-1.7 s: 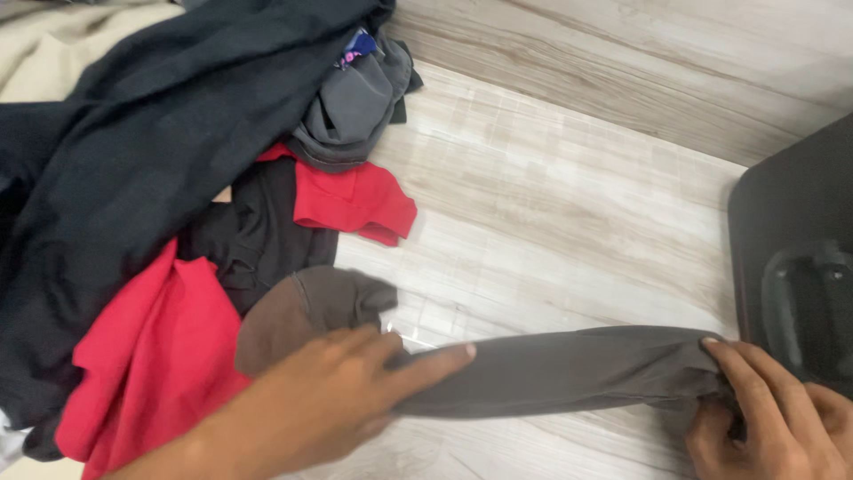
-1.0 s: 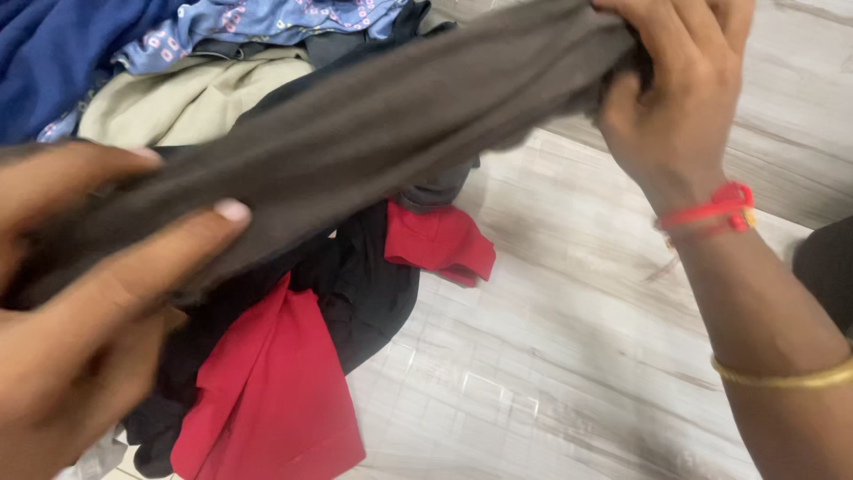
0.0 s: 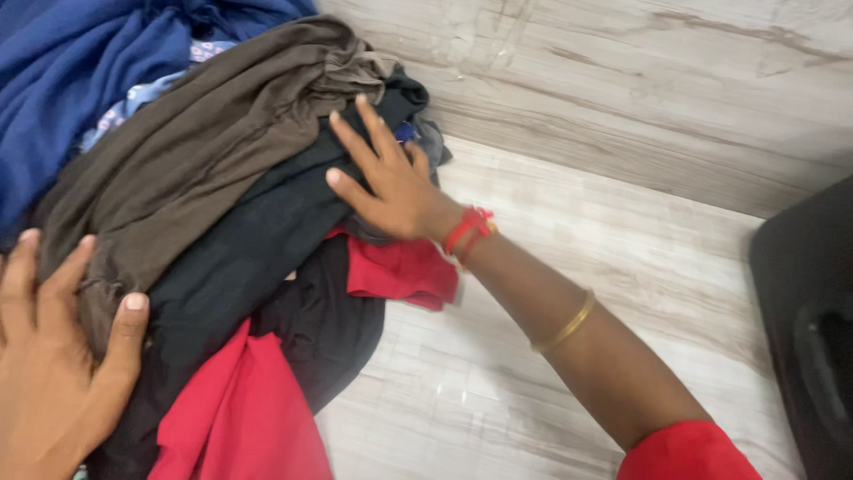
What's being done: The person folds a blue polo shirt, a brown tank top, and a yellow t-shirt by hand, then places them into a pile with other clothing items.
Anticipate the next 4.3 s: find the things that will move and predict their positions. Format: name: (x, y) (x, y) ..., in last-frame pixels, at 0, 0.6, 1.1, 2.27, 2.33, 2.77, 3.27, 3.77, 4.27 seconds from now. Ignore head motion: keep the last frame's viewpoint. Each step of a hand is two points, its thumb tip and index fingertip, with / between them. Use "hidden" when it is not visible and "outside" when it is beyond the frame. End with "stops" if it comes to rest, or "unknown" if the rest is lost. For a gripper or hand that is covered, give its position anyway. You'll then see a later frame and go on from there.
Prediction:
brown garment: (200, 153) hidden hidden hidden hidden hidden (412, 105) stops
neon yellow t-shirt: hidden outside outside outside outside (759, 296) (641, 333) (650, 368) (626, 422)
left hand: (141, 303)/(73, 251) outside outside outside outside (739, 224)/(743, 240) (584, 295)/(566, 241) (635, 466)/(635, 447) (557, 456)/(562, 433)
right hand: (335, 183)/(338, 119) outside outside outside outside outside outside (802, 419)/(771, 365) outside/(742, 446)

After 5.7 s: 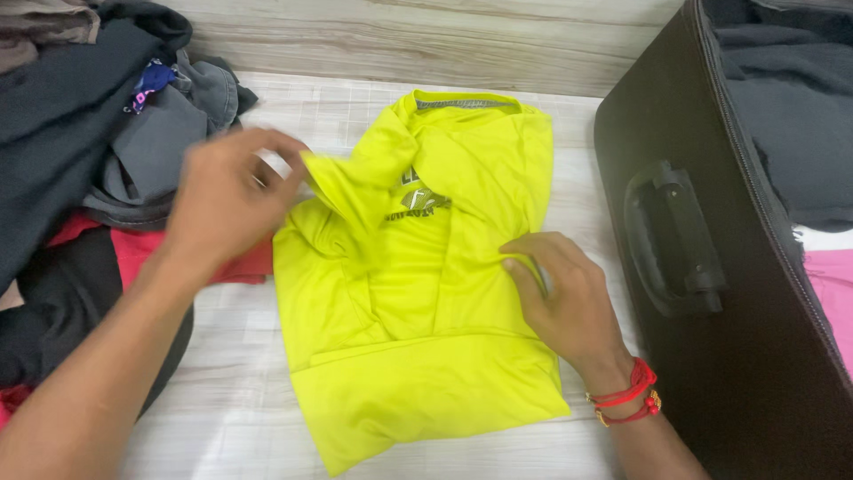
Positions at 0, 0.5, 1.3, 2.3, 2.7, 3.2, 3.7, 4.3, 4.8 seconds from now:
neon yellow t-shirt: (426, 280) (440, 273) (419, 264) (387, 229) (389, 247) (397, 224) (396, 224) (404, 249) (398, 254)
left hand: (286, 171)/(288, 158) (433, 206)/(441, 156) (398, 220)/(403, 185) (351, 342)/(335, 323) (298, 440)/(266, 430) (412, 340)/(407, 320) (368, 285)/(380, 306) (313, 311)/(332, 270) (311, 310)/(327, 276)
right hand: (511, 267)/(511, 251) (496, 289)/(502, 241) (469, 348)/(463, 310) (480, 315)/(480, 266) (538, 275)/(547, 262) (526, 284)/(531, 247) (522, 289)/(514, 276) (556, 316)/(527, 261) (552, 301)/(529, 255)

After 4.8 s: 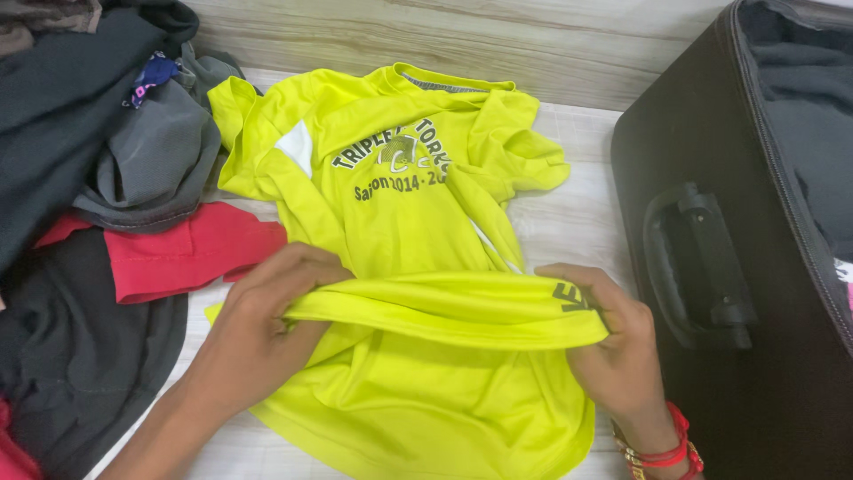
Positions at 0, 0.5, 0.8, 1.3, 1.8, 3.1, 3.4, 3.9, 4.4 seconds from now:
neon yellow t-shirt: (407, 267) (410, 269) (404, 266) (408, 270) (406, 290) (402, 332) (399, 325) (390, 310) (390, 321)
left hand: (313, 319)/(332, 285) (295, 310)/(310, 263) (296, 277)/(293, 247) (315, 316)/(308, 269) (341, 330)/(340, 280) (316, 276)/(304, 222) (347, 317)/(365, 278) (382, 330)/(377, 313) (374, 342)/(387, 369)
right hand: (565, 326)/(543, 276) (578, 308)/(576, 260) (560, 331)/(537, 292) (555, 338)/(541, 277) (547, 350)/(536, 274) (542, 318)/(548, 253) (539, 316)/(547, 274) (446, 470)/(413, 435) (479, 346)/(476, 327)

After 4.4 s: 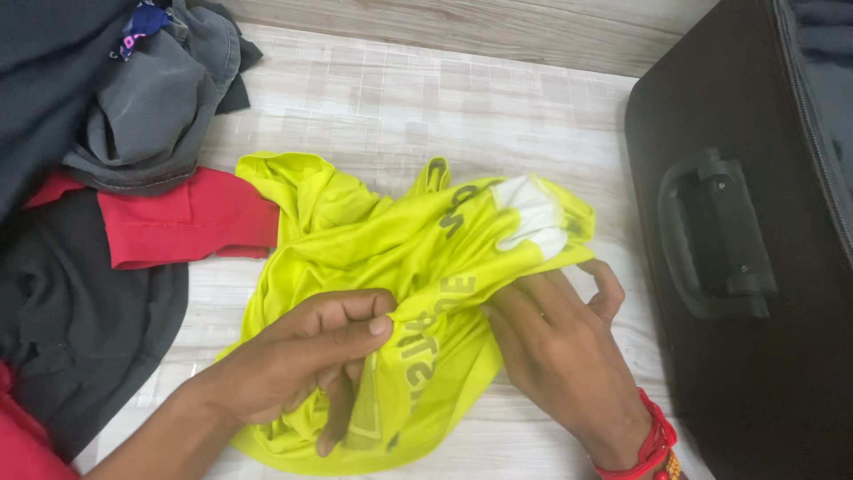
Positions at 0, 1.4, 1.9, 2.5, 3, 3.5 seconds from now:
neon yellow t-shirt: (393, 293) (406, 272) (418, 275) (412, 272) (411, 268) (418, 272)
left hand: (377, 315)/(390, 342) (380, 312)/(357, 209) (394, 342)/(393, 267) (331, 291)/(320, 278) (380, 330)/(347, 328) (368, 289)/(370, 276)
right hand: (486, 320)/(483, 300) (561, 352)/(528, 335) (502, 323)/(502, 288) (596, 268)/(597, 262) (478, 362)/(457, 345) (462, 335)/(458, 321)

